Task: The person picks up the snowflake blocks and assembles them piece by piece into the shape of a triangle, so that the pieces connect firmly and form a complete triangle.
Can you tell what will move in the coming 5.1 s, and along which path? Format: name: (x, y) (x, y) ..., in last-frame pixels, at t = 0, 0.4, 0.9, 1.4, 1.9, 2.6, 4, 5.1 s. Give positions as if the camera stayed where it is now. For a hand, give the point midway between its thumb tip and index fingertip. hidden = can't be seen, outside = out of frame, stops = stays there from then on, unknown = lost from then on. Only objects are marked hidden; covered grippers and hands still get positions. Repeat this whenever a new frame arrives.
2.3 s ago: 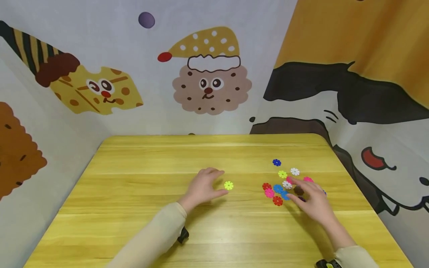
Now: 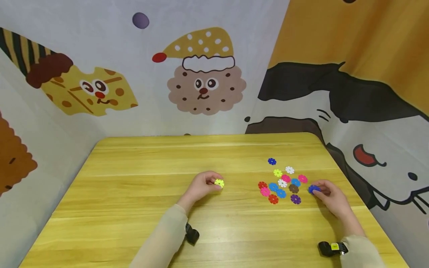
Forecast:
yellow snowflake block: (219, 183) (218, 185) (221, 187) (220, 187) (219, 186) (219, 186) (212, 185) (203, 184)
dark blue snowflake block: (314, 189) (278, 181) (236, 185) (227, 186) (229, 184) (226, 185) (220, 184) (212, 184)
right hand: (315, 189) (281, 180) (239, 185) (231, 187) (231, 185) (229, 185) (240, 183) (299, 200)

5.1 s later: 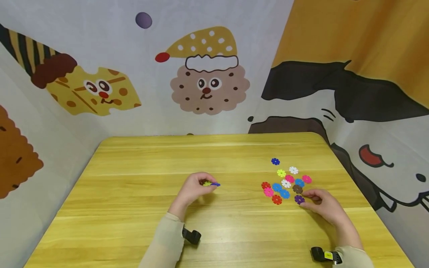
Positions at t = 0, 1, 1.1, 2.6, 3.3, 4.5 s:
purple snowflake block: (300, 199) (283, 190) (275, 189) (228, 185) (227, 182) (221, 183)
left hand: (218, 187) (218, 186) (219, 186) (222, 189) (229, 184) (222, 186)
right hand: (303, 201) (285, 188) (279, 187) (232, 185) (232, 180) (270, 189)

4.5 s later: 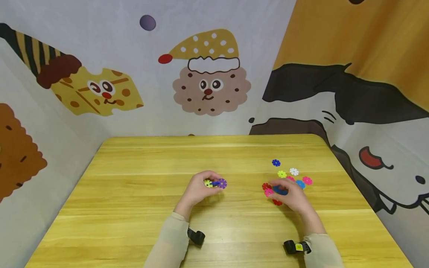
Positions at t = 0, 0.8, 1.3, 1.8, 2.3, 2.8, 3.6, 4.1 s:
yellow snowflake block: (208, 183) (209, 184) (211, 184) (212, 185) (213, 185) (214, 186) (212, 175) (210, 177)
pink snowflake block: (269, 193) (270, 190) (258, 188) (237, 186) (235, 185) (234, 186) (234, 181) (232, 182)
right hand: (271, 190) (271, 192) (260, 188) (241, 186) (237, 186) stops

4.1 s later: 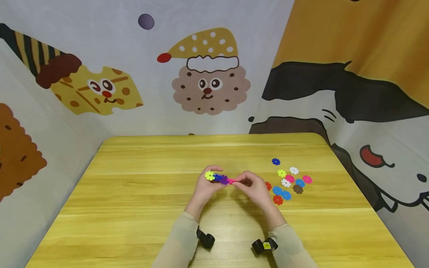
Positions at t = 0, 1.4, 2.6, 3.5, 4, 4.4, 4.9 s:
yellow snowflake block: (210, 176) (200, 171) (201, 171) (204, 171) (204, 169) (204, 169) (208, 163)
dark blue snowflake block: (217, 178) (207, 174) (208, 174) (211, 174) (211, 173) (211, 173) (213, 169)
purple snowflake block: (224, 179) (213, 176) (214, 177) (217, 177) stops
pink snowflake block: (231, 181) (221, 180) stops
brown snowflake block: (298, 189) (298, 189) (274, 186) (231, 184) (230, 184) (229, 185) (227, 186)
right hand: (236, 183) (301, 190) (278, 184) (234, 184) stops

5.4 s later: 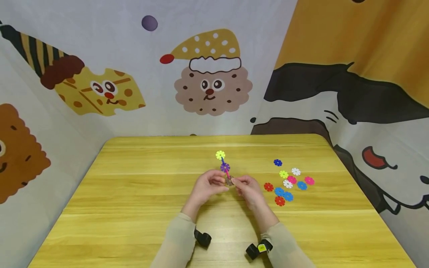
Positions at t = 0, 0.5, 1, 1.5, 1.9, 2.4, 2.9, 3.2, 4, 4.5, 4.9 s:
dark blue snowflake block: (223, 161) (223, 160) (223, 160) (219, 160) (216, 160) (214, 161) (215, 161) (215, 162) (219, 162) (224, 164) (224, 164)
purple snowflake block: (225, 167) (224, 167) (223, 166) (220, 166) (216, 166) (215, 167) (215, 167) (215, 168) (219, 168) (225, 170) (225, 170)
pink snowflake block: (228, 175) (226, 175) (224, 174) (220, 173) (216, 172) (214, 173) (216, 174) (216, 175) (219, 175) (225, 177) (225, 177)
brown snowflake block: (229, 181) (227, 181) (225, 180) (221, 180) (217, 179) (216, 179) (216, 180) (217, 180) (220, 181) (226, 183) (226, 183)
pink snowflake block: (309, 180) (309, 180) (309, 180) (309, 180) (309, 180) (309, 180) (310, 181) (312, 182) (275, 182) (239, 182) (235, 182)
left hand: (228, 183) (227, 182) (226, 182) (221, 182) (217, 181) (215, 182) (216, 182) (217, 183) (220, 184) (225, 186) (226, 186)
right hand: (235, 181) (233, 181) (236, 181) (278, 180) (306, 179) (312, 179) (311, 182) (313, 182) (277, 183) (242, 183) (238, 184)

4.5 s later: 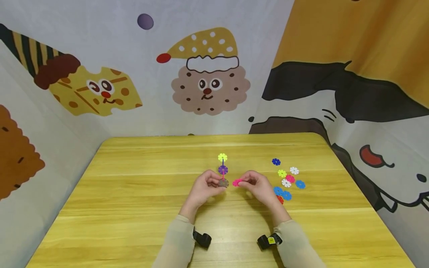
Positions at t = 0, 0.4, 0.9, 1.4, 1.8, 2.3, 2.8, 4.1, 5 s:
yellow snowflake block: (223, 157) (222, 158) (222, 159) (222, 157) (216, 154) (214, 154) (214, 154) (216, 154) (217, 155)
dark blue snowflake block: (223, 164) (223, 164) (223, 165) (222, 163) (216, 160) (215, 159) (214, 160) (216, 160) (218, 161)
purple snowflake block: (223, 170) (223, 170) (223, 171) (222, 169) (216, 166) (214, 166) (214, 166) (215, 167) (217, 168)
pink snowflake block: (223, 176) (223, 176) (223, 177) (221, 175) (216, 173) (214, 172) (214, 172) (215, 173) (217, 174)
brown snowflake block: (224, 183) (224, 183) (223, 184) (221, 181) (216, 179) (214, 178) (214, 178) (215, 179) (217, 180)
pink snowflake block: (237, 182) (233, 182) (231, 183) (230, 183) (224, 179) (222, 179) (222, 179) (223, 179) (225, 181)
light blue snowflake block: (300, 185) (300, 185) (300, 185) (300, 185) (300, 185) (300, 185) (300, 185) (301, 184) (266, 183)
left hand: (224, 186) (224, 185) (225, 187) (222, 185) (216, 182) (215, 181) (214, 181) (216, 182) (217, 183)
right hand: (240, 183) (237, 183) (235, 185) (244, 183) (274, 181) (304, 181) (305, 182) (303, 185) (267, 181)

